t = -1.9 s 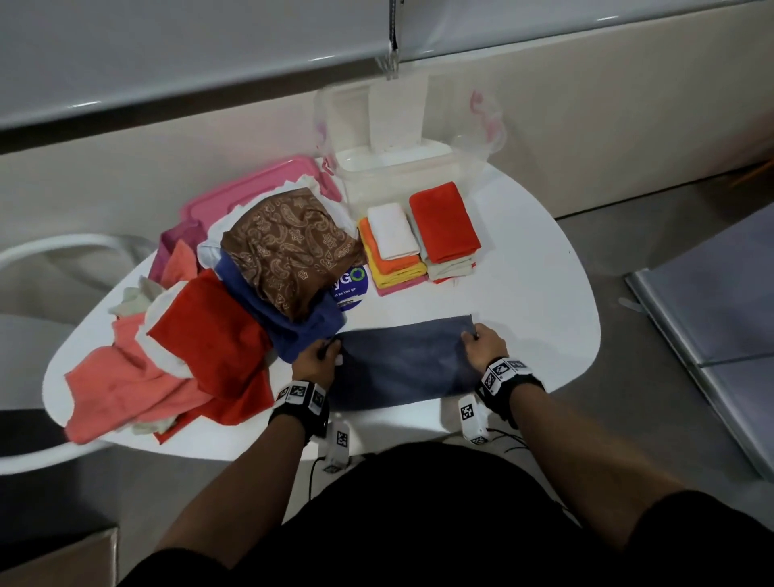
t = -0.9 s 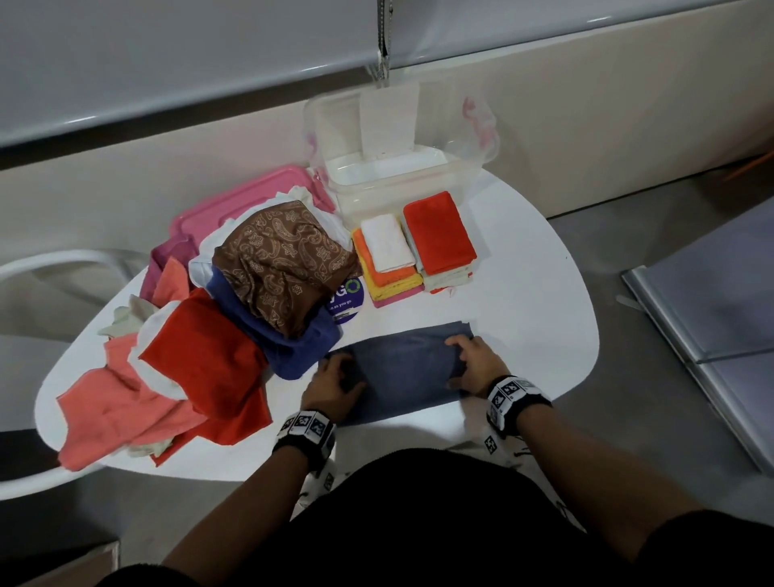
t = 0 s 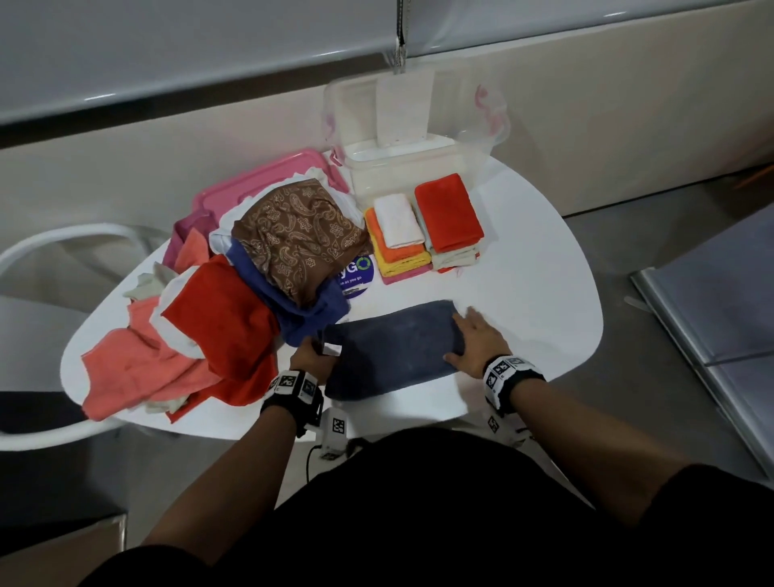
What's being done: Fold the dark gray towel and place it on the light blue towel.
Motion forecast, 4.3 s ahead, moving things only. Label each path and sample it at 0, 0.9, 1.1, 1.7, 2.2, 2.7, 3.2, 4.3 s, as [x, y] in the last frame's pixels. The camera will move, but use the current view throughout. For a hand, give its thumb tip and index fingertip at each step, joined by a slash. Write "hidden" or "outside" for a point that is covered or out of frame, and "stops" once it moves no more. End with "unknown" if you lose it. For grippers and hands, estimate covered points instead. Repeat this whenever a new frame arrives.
dark gray towel: [393, 350] [411, 338] [414, 343] [422, 345] [430, 340] [434, 322] [442, 324] [471, 243]
left hand: [343, 360]/[326, 349] [374, 330]/[365, 316] [379, 341]/[358, 344] [381, 360]/[391, 347] [386, 402]/[407, 357] [407, 321]/[396, 322] [417, 310]/[403, 311] [451, 218]/[442, 203]
right hand: [446, 355]/[459, 311] [416, 344]/[412, 346] [422, 355]/[418, 344] [412, 392]/[407, 383] [428, 392]/[437, 382] [466, 332]/[472, 326] [472, 334]/[485, 308] [487, 246]/[485, 244]

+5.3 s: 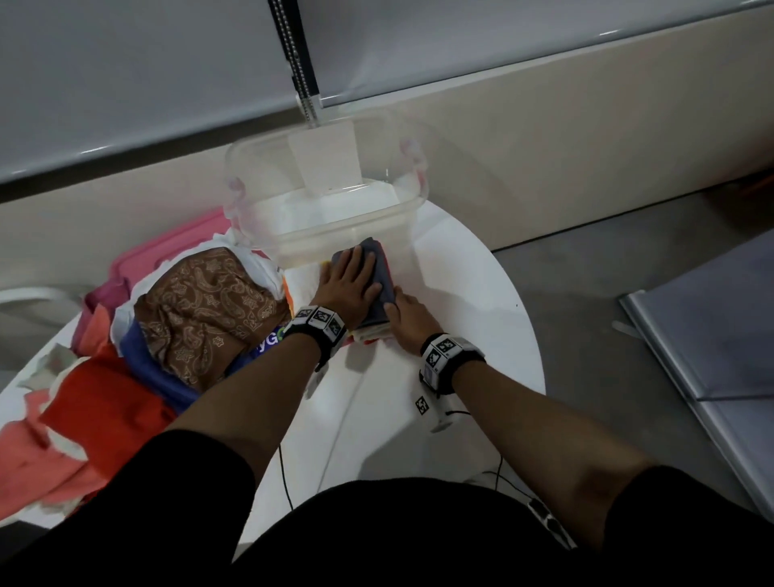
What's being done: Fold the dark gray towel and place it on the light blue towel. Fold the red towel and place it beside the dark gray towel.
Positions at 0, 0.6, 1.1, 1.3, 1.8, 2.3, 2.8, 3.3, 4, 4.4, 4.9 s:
red towel: [103, 408] [103, 408] [103, 408] [82, 409] [82, 428] [25, 408] [219, 396] [297, 397] [336, 428] [339, 416] [339, 413]
left hand: [377, 284]/[371, 254] [372, 261]/[374, 243] [200, 373]/[189, 371] [148, 393]/[147, 376] [49, 412]/[44, 414] outside [112, 374]/[91, 363] [206, 445]/[211, 434] [270, 431]/[260, 436] [265, 404]/[260, 416] [271, 398]/[260, 402]
right hand: [387, 303]/[397, 288] [397, 295]/[402, 285] [302, 354]/[311, 328] [284, 427]/[290, 396] [130, 419]/[134, 374] [59, 396]/[51, 374] [238, 352]/[269, 342] [398, 402]/[408, 397] [418, 425]/[407, 420] [406, 380]/[410, 386] [403, 371]/[414, 379]

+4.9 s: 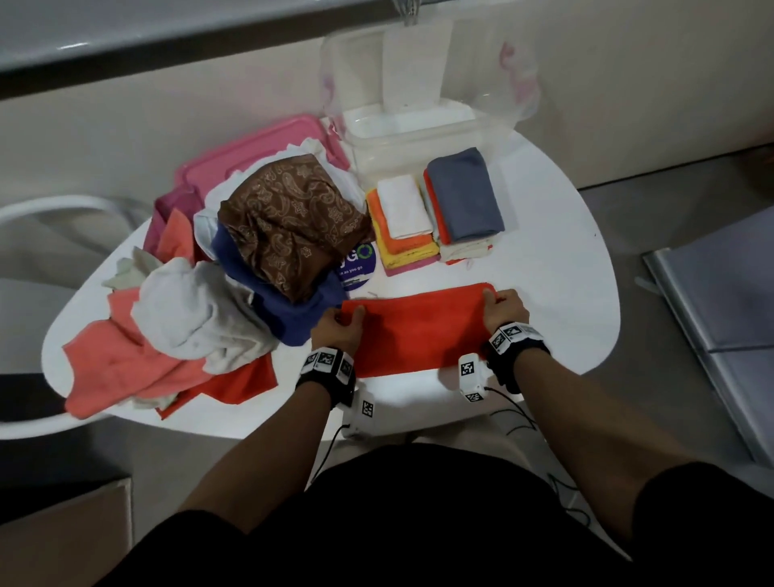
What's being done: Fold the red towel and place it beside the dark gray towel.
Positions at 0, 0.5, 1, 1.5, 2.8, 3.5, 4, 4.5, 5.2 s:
red towel: [420, 329] [423, 333] [421, 330] [459, 323] [464, 334] [469, 333] [479, 306] [483, 299] [508, 320]
left hand: [361, 308]/[343, 315] [373, 332]/[342, 330] [367, 337]/[353, 332] [428, 314]/[417, 303] [420, 336]/[407, 332] [414, 380]/[435, 339] [456, 308]/[442, 304] [443, 290]/[431, 298] [488, 294]/[458, 294]
right hand: [488, 289]/[494, 300] [454, 328]/[447, 306] [472, 307]/[470, 278] [442, 341]/[430, 317] [457, 336]/[458, 342] [466, 365]/[454, 354] [468, 353]/[474, 321] [508, 290]/[515, 294] [517, 318]/[525, 308]

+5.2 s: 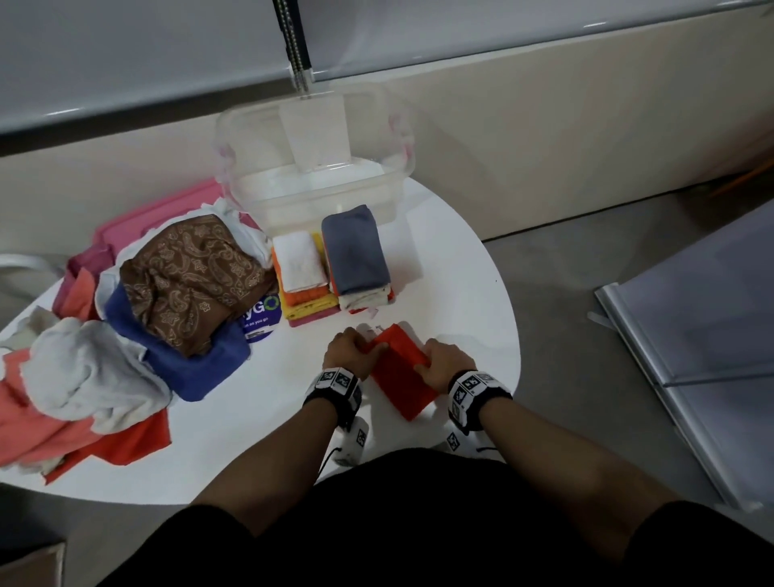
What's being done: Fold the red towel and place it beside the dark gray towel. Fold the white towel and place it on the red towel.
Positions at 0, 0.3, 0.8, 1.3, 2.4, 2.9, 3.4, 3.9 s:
red towel: [402, 369] [437, 329] [443, 297] [403, 251] [392, 264] stops
white towel: [93, 375] [93, 375] [93, 375] [93, 375] [100, 366] [64, 342] [152, 301] [280, 403]
left hand: [385, 343]/[361, 343] [387, 352]/[376, 344] [374, 267]/[368, 240] [370, 275]/[367, 251] [79, 380]/[48, 372] outside [42, 330]/[24, 323] [206, 432]/[213, 432]
right hand: [416, 366]/[426, 355] [453, 324]/[469, 314] [427, 317]/[443, 287] [397, 271]/[398, 245] [206, 400]/[217, 387] [24, 341]/[50, 311] [190, 296]/[187, 293] [340, 421]/[336, 418]

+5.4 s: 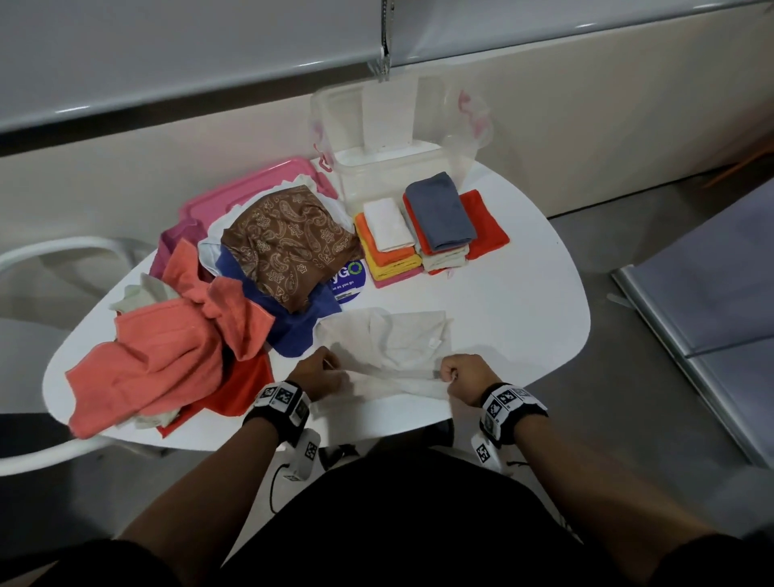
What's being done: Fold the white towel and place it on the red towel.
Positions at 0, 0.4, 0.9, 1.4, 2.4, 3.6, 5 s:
white towel: [385, 363] [395, 359] [424, 355] [469, 269] [469, 223] [504, 294] [518, 239]
left hand: [345, 378]/[337, 370] [381, 338]/[372, 333] [424, 321]/[422, 324] [437, 193]/[440, 206] [283, 165]/[298, 173] [504, 259]/[503, 235] [447, 228]/[438, 199]
right hand: [462, 387]/[449, 385] [428, 383]/[434, 379] [470, 344]/[479, 351] [529, 210]/[526, 204] [652, 179]/[650, 190] [517, 233]/[494, 236] [601, 173]/[578, 174]

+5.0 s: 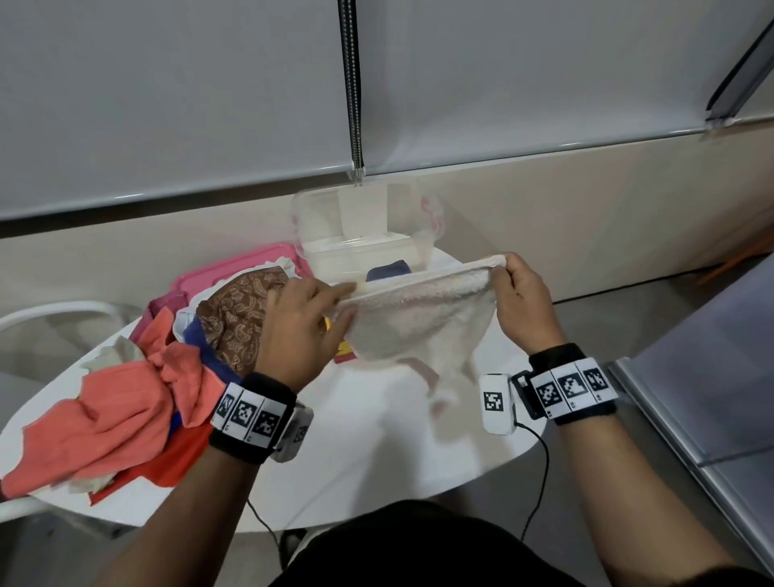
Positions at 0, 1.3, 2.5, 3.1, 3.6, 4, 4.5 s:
white towel: [423, 321] [386, 425] [377, 429] [376, 425] [373, 420] [404, 354] [398, 401]
left hand: [353, 308]/[350, 283] [322, 490]/[331, 481] [316, 386]/[324, 374] [315, 437]/[334, 426] [344, 483]/[339, 434] [328, 358]/[330, 358] [318, 444]/[336, 434]
right hand: [497, 267]/[479, 267] [443, 443]/[452, 454] [445, 447]/[440, 443] [430, 444]/[410, 416] [367, 451]/[371, 442] [445, 326]/[458, 319] [465, 444]/[484, 428]

